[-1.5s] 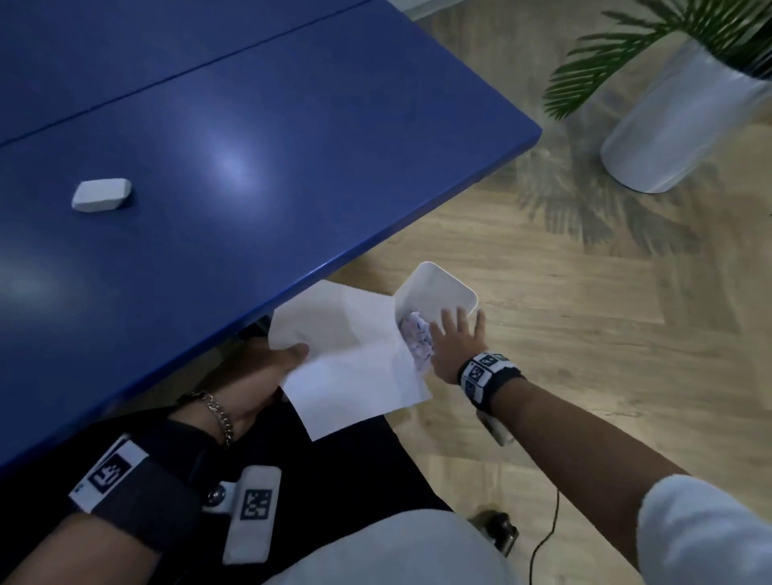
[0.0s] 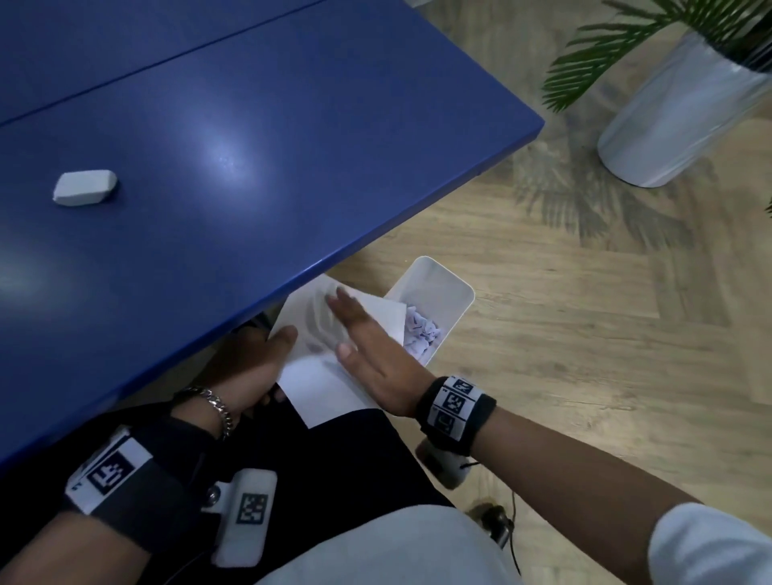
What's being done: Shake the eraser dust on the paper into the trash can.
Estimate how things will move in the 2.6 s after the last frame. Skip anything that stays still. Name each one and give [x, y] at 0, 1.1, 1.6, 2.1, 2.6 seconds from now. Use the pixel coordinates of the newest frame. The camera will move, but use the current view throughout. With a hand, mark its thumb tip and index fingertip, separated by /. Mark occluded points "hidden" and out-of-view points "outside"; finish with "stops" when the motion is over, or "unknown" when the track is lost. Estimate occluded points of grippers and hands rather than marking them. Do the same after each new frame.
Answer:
white sheet of paper: [338, 350] [446, 367] [520, 424] outside outside
left hand: [292, 325]/[289, 368] [351, 453]/[363, 402] [441, 551]/[432, 514] outside outside
right hand: [339, 342]/[331, 299] [509, 302]/[499, 308] [659, 363]/[606, 348] outside outside

